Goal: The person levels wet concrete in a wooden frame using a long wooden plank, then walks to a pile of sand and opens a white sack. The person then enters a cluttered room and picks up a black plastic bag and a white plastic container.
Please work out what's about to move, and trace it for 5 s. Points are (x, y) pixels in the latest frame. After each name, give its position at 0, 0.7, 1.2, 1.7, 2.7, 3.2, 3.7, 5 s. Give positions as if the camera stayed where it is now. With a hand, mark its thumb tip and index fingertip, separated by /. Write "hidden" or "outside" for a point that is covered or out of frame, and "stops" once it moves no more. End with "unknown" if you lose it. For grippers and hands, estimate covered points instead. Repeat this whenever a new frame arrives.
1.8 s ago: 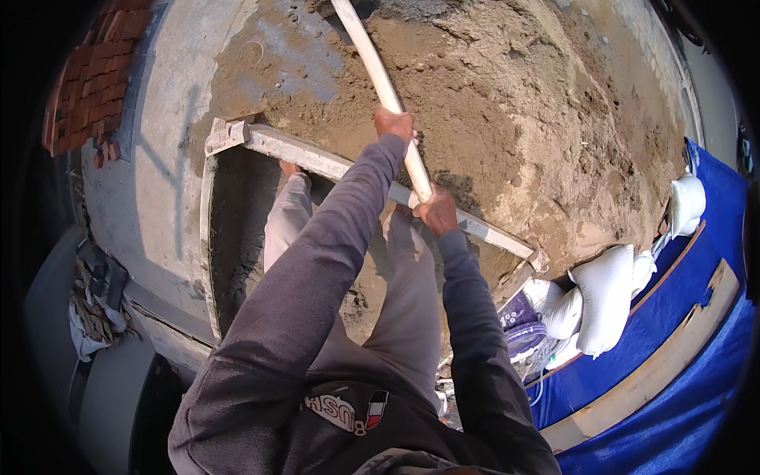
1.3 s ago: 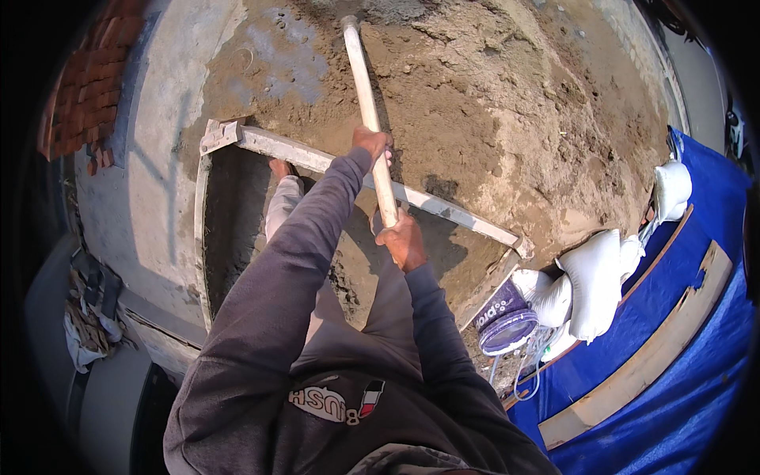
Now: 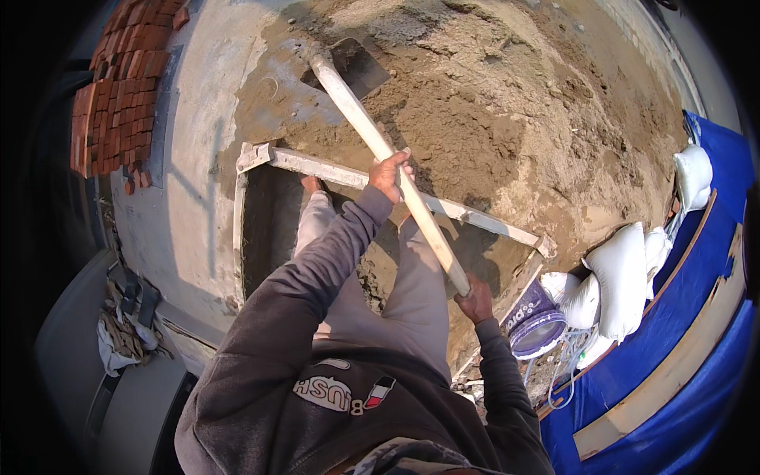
long wooden-handled hoe: (378, 145) (346, 105) (373, 160) (461, 220) (465, 228) (529, 231) (534, 228) (483, 237)
left hand: (408, 151)/(403, 154) (374, 123)/(369, 125) (404, 186)/(399, 188) (452, 168)/(447, 172) (493, 254)/(489, 250) (424, 211)/(425, 207) (241, 271)/(243, 270) (196, 209)/(200, 205)
right hand: (457, 295)/(462, 281) (377, 190)/(383, 180) (405, 263)/(412, 248) (520, 344)/(522, 330) (478, 361)/(482, 357) (587, 348)/(588, 340) (579, 309)/(580, 303) (493, 278)/(498, 277)

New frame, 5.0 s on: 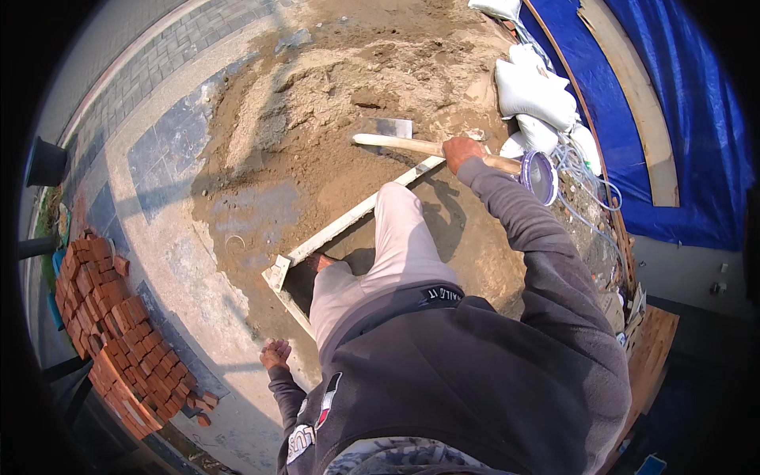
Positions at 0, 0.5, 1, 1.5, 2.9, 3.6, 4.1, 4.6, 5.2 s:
long wooden-handled hoe: (427, 147) (434, 151) (416, 147) (394, 135) (405, 86) (349, 83) (357, 80) stops
left hand: (272, 341)/(271, 339) (268, 329)/(270, 327) (301, 365)/(301, 363) (302, 339)/(302, 338) (218, 286)/(221, 289) (150, 295)/(153, 298) (105, 192)/(106, 195) (135, 164)/(136, 165) (105, 92)/(106, 94)
right hand: (454, 154)/(456, 153) (454, 159)/(453, 156) (446, 149)/(448, 147) (444, 149)/(442, 140) (429, 90)/(423, 86) (381, 80)/(382, 74) (251, 131)/(256, 132) (242, 37)/(246, 37) (209, 67)/(213, 65)

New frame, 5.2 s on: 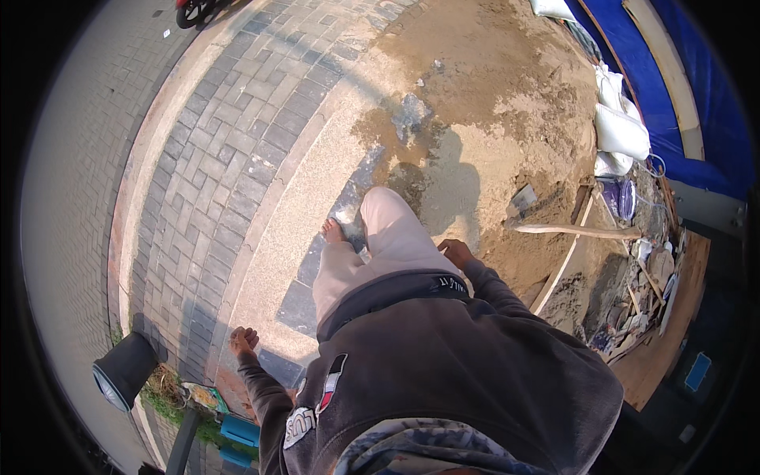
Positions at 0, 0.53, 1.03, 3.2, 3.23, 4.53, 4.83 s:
left hand: (242, 327)/(242, 324) (255, 169)/(254, 169) (290, 125)/(289, 124) outside outside/(479, 1) (515, 20)/(512, 21) (520, 29)/(518, 29)
right hand: (445, 257)/(440, 248) (429, 232)/(425, 227) (452, 160)/(454, 157) (476, 93)/(477, 95) (480, 94)/(481, 96) (514, 105)/(510, 108) (516, 112)/(514, 115)

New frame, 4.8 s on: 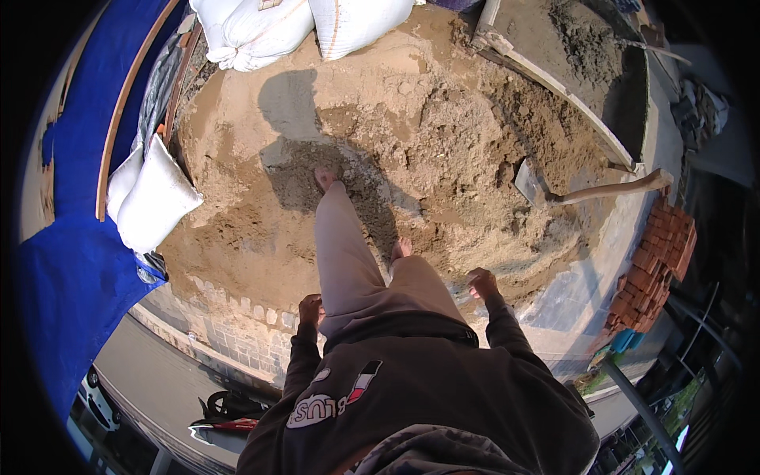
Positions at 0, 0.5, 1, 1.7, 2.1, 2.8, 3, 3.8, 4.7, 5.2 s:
large tied white sack: (359, 21) (359, 21) (359, 21) (347, 12) (335, 15) (325, 16) (329, 13) (364, 10) (365, 11) (377, 8)
left hand: (322, 298)/(321, 295) (241, 208)/(242, 205) outside outside outside outside outside outside outside outside
right hand: (471, 283)/(469, 275) (407, 171)/(408, 163) (349, 113)/(342, 108) (384, 92)/(382, 87) (389, 84)/(384, 79) (399, 86)/(397, 82) (400, 86)/(398, 84) (388, 108)/(387, 101) (389, 101)/(387, 95) (381, 114)/(379, 107)

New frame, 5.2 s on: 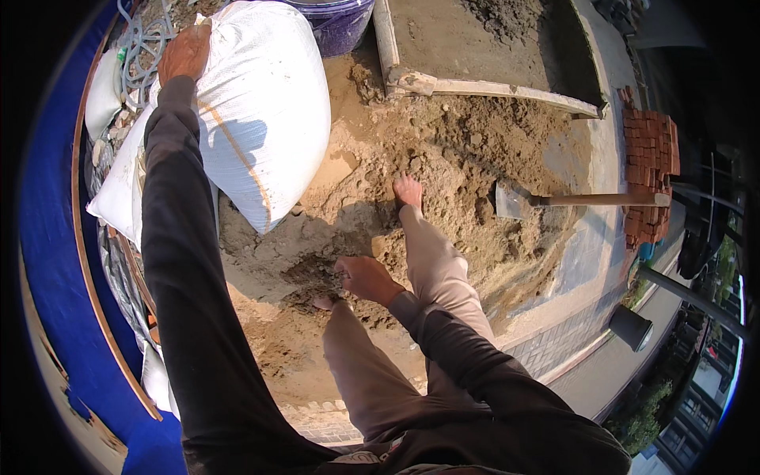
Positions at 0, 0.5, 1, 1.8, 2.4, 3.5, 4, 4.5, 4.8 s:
large tied white sack: (264, 109) (327, 138) (441, 172) (444, 159) (445, 156) (426, 167) (440, 165) (435, 169) (435, 170)
left hand: (208, 25)/(197, 32) (399, 110)/(379, 115) (451, 175)/(449, 157) (431, 138)/(412, 118) (428, 136)/(415, 117) stops
right hand: (349, 278)/(342, 269) (339, 318)/(337, 304) (369, 309)/(367, 299) (482, 201)/(500, 183) (485, 191)/(492, 174) (467, 195)/(465, 200) (476, 193)/(478, 183) (472, 192)/(471, 188) (474, 199)/(476, 197)

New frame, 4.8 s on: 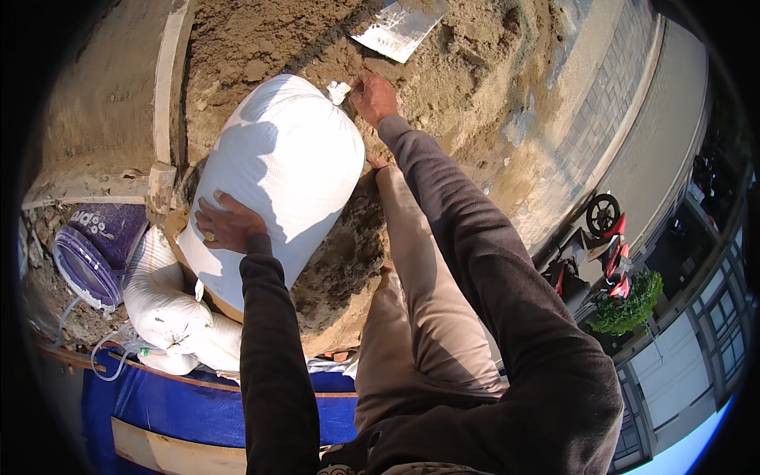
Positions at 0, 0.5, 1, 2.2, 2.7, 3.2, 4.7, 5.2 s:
large tied white sack: (278, 178) (282, 177) (282, 178) (281, 179) (281, 177) (280, 182) (266, 189) (275, 190)
right hand: (355, 94)/(355, 87) (333, 106)/(342, 109) (336, 104)/(343, 106) (326, 94)/(329, 90) (327, 88)/(329, 92) (350, 106)/(350, 108) (426, 150)/(419, 145) (508, 240)/(503, 236)

